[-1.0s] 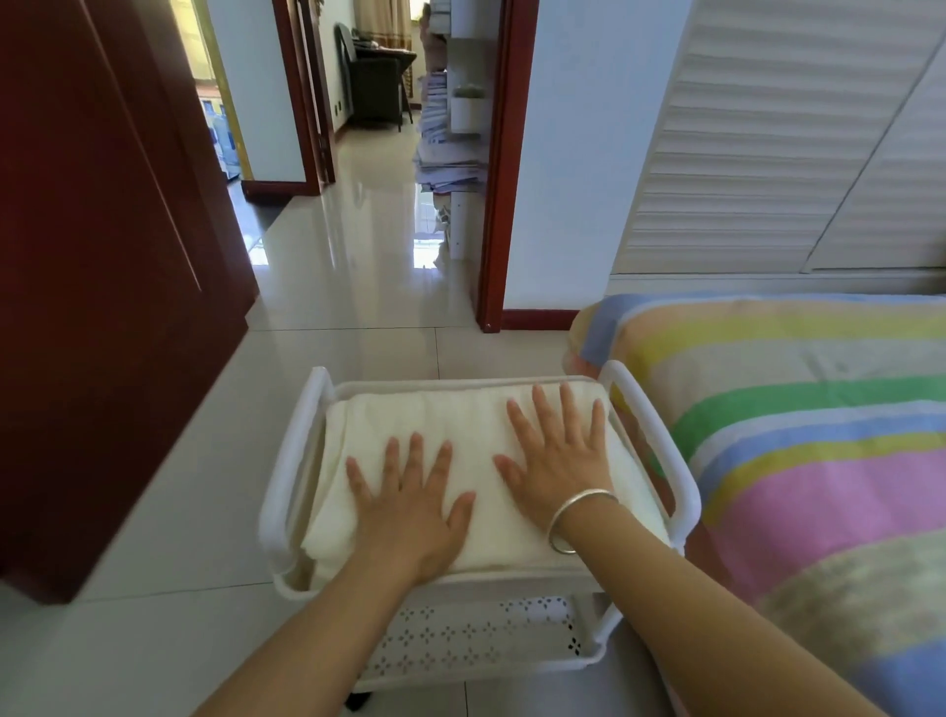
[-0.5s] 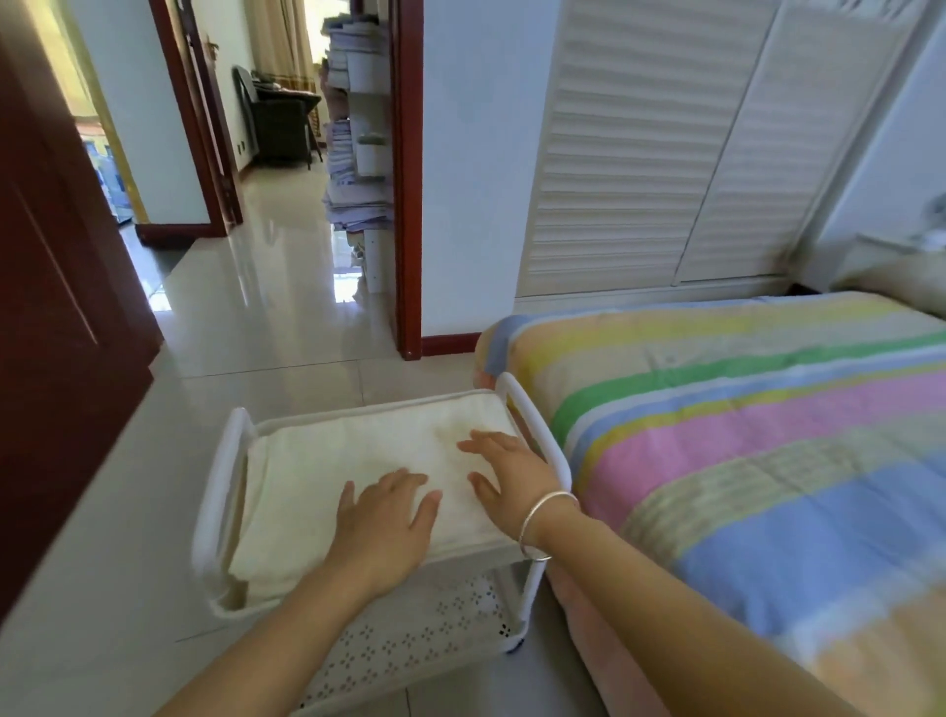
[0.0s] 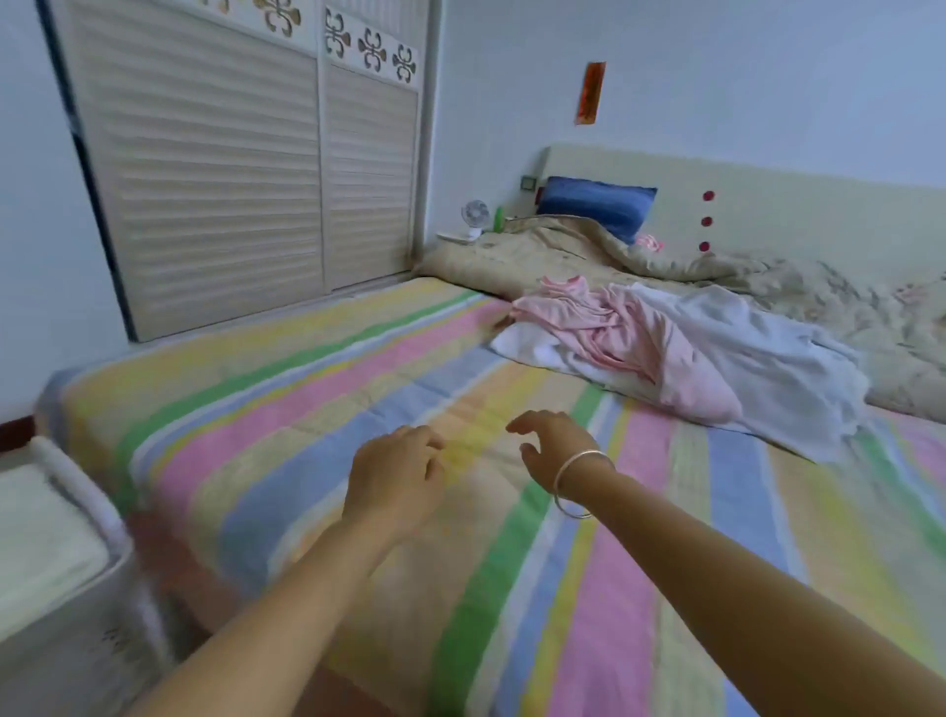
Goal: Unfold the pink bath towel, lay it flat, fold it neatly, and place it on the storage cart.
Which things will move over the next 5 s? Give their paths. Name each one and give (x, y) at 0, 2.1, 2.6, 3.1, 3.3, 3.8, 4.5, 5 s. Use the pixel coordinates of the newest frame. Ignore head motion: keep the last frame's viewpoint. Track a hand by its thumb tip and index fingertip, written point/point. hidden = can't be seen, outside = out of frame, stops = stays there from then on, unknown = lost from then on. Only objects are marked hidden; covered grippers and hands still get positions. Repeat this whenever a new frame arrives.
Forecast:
pink bath towel: (628, 337) (642, 405) (693, 557) (635, 557) (664, 550) (726, 557) (695, 551) (670, 522)
left hand: (434, 450)/(446, 436) (570, 450)/(572, 442) (663, 483)/(621, 500) (539, 477)/(533, 465) (552, 478)/(562, 478) (513, 470)/(487, 487) (628, 542)/(623, 513) (720, 544)/(730, 505)
right hand: (524, 441)/(506, 422) (687, 500)/(689, 502) (727, 528)/(715, 545) (609, 493)/(605, 486) (672, 478)/(654, 481) (938, 548)/(941, 550) (745, 524)/(755, 509) outside

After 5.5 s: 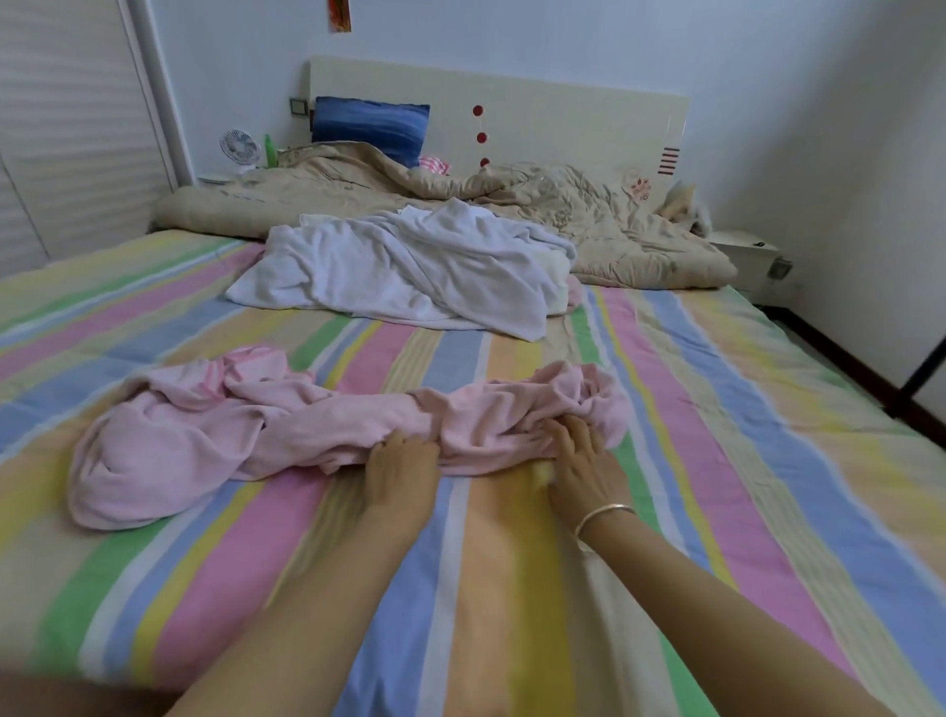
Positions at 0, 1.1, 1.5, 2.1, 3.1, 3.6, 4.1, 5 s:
pink bath towel: (347, 429) (432, 530) (473, 564) (459, 511) (567, 453) (553, 471) (581, 511) (657, 571)
left hand: (430, 501)/(425, 484) (450, 611)/(411, 618) (475, 482)/(468, 510) (446, 411)/(446, 403) (573, 392)/(590, 386) (650, 496)/(652, 496) (719, 702)/(695, 676) outside/(710, 690)
right hand: (563, 478)/(552, 442) (690, 564)/(685, 543) (648, 492)/(645, 488) (643, 416)/(648, 426) (704, 414)/(708, 392) (744, 565)/(731, 512) (831, 646)/(828, 635) outside

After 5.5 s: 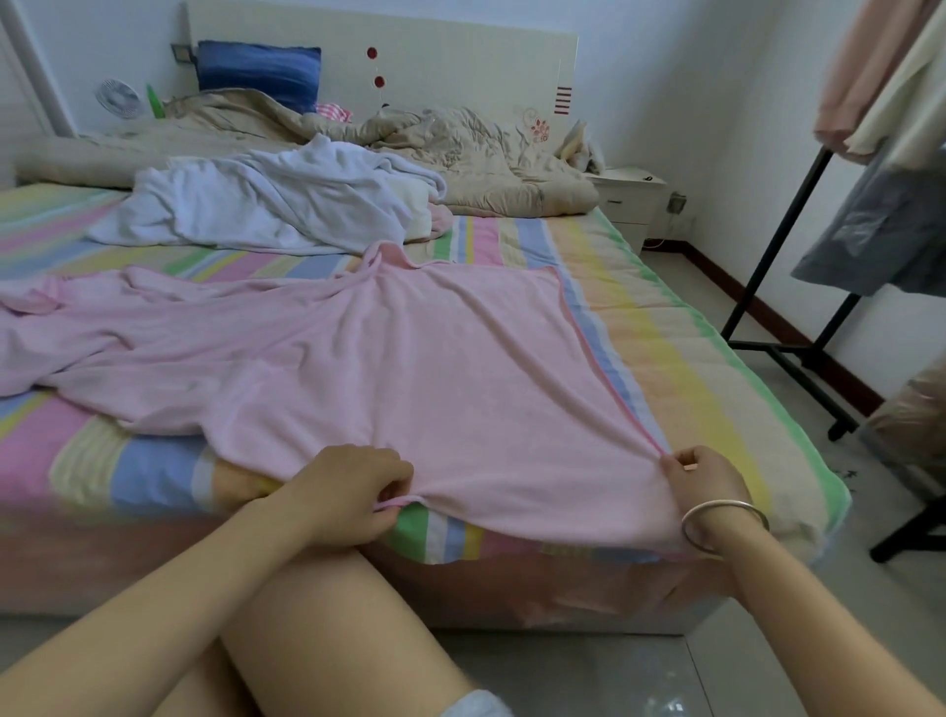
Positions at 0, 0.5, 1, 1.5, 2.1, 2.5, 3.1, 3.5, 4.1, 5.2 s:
pink bath towel: (362, 377) (353, 371) (339, 369) (346, 349) (343, 347) (341, 372) (353, 401) (353, 401) (399, 382) (409, 366)
left hand: (404, 502)/(394, 495) (414, 441)/(414, 449) (388, 456)/(394, 444) (331, 407)/(322, 406) (288, 426)/(290, 413) (221, 513)/(199, 501) (284, 370)/(287, 376) (308, 303)/(313, 300) (370, 293)/(378, 276) (414, 283)/(401, 268)
right hand: (665, 454)/(666, 463) (567, 439)/(578, 413) (441, 514)/(450, 475) (497, 423)/(499, 418) (460, 440)/(478, 451) (429, 486)/(459, 501) (452, 383)/(447, 388) (466, 302)/(466, 295) (536, 292)/(563, 277) (537, 282)/(545, 270)

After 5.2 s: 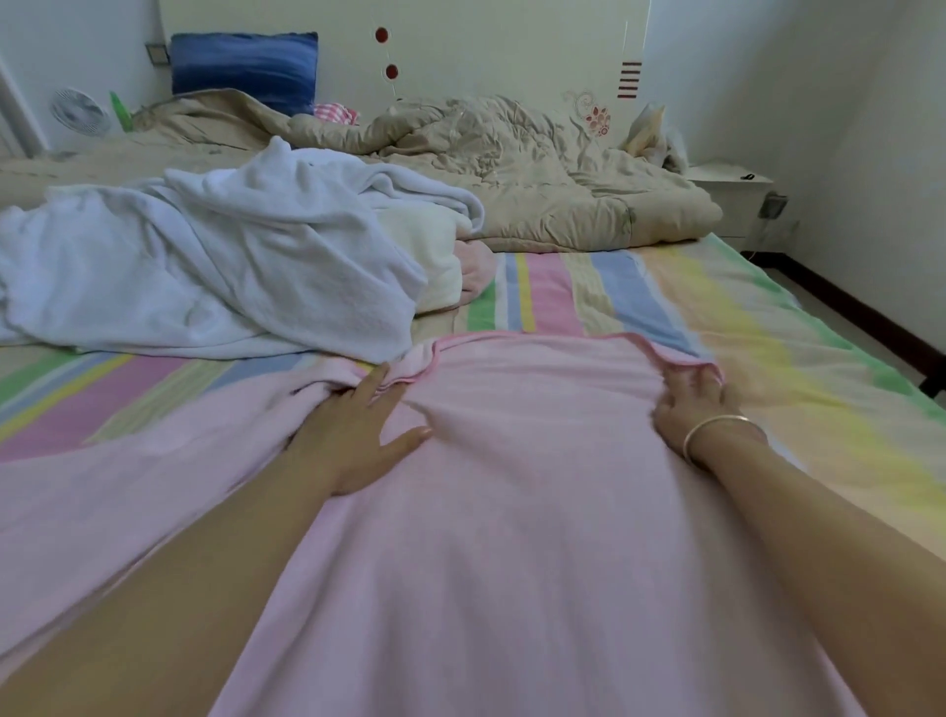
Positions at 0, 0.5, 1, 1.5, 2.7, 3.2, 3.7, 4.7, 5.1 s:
pink bath towel: (429, 510) (400, 535) (365, 590) outside (229, 664) (117, 599) outside outside outside
left hand: (430, 431)/(406, 379) (406, 443)/(418, 409) outside unknown
right hand: (668, 397)/(677, 367) (663, 399)/(675, 371) outside/(822, 672) outside unknown

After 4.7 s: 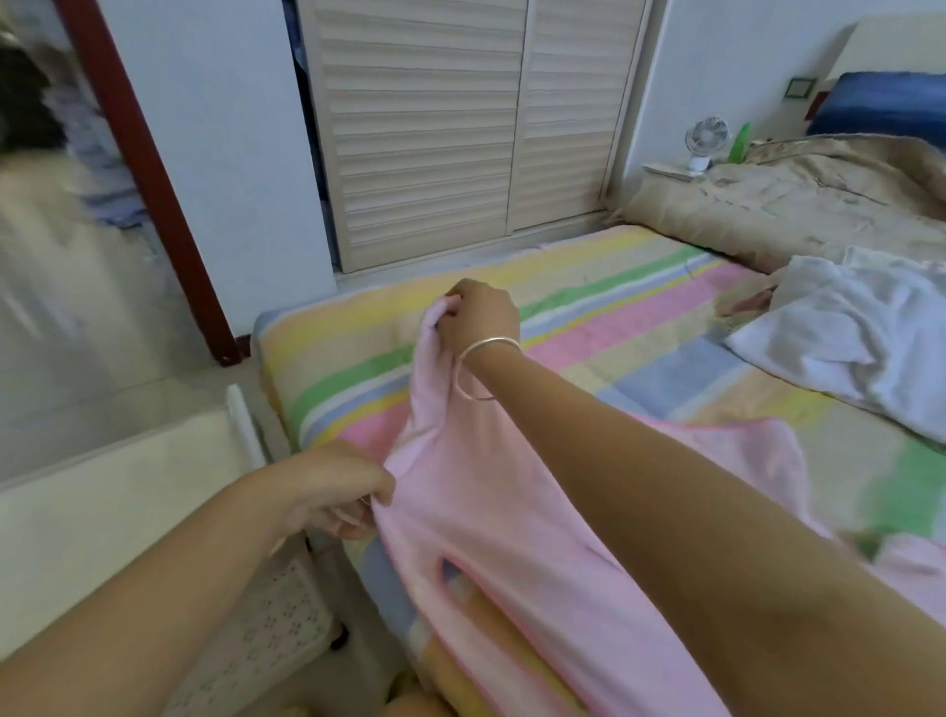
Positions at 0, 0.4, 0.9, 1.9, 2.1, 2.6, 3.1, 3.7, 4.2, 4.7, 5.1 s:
pink bath towel: (562, 554) (563, 532) (556, 515) (537, 482) (583, 521) (664, 563) (656, 475) (607, 407) (649, 443) (809, 582) (814, 603)
left hand: (385, 501)/(387, 497) (395, 449)/(398, 461) (388, 392)/(397, 382) (322, 381)/(328, 348) (466, 365)/(478, 354) (625, 397)/(631, 401) (584, 360)/(572, 343) (545, 305)/(530, 311) (532, 330)/(541, 313) (482, 458)/(488, 419) (409, 475)/(398, 435)
right hand: (452, 308)/(448, 305) (454, 358)/(452, 336) (454, 360)/(480, 374) (463, 355)/(445, 327) (559, 375)/(541, 350) (748, 426)/(764, 433) (735, 280)/(738, 282) (637, 283)/(639, 279) (606, 323)/(624, 306) (533, 481)/(563, 442) (474, 628)/(497, 545)

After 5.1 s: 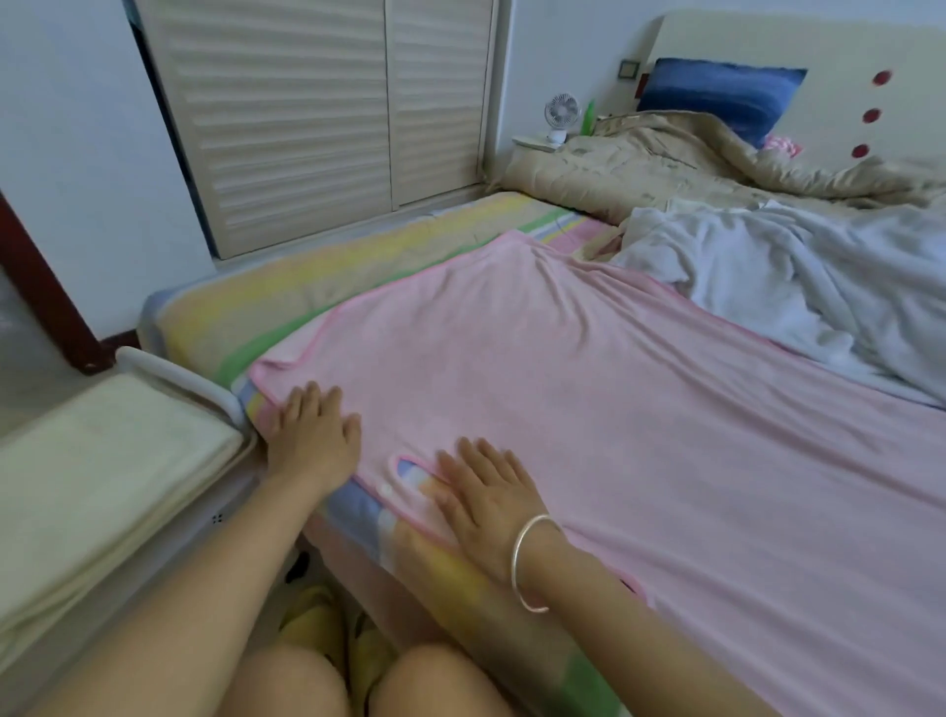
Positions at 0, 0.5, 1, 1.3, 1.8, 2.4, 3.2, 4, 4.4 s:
pink bath towel: (665, 451) (645, 435) (705, 470) (705, 470) (808, 557) (846, 534) (768, 457) (741, 437) (646, 401)
left hand: (351, 412)/(333, 383) (297, 365)/(268, 319) (641, 543)/(657, 524) outside outside (825, 562)/(825, 555) (735, 384)/(724, 364) (719, 379)/(674, 344) (551, 347)/(530, 337)
right hand: (436, 487)/(440, 444) (396, 462)/(396, 418) (715, 693)/(714, 598) outside outside (896, 606)/(890, 552) (819, 374)/(808, 375) (786, 353)/(811, 326) (553, 323)/(573, 312)

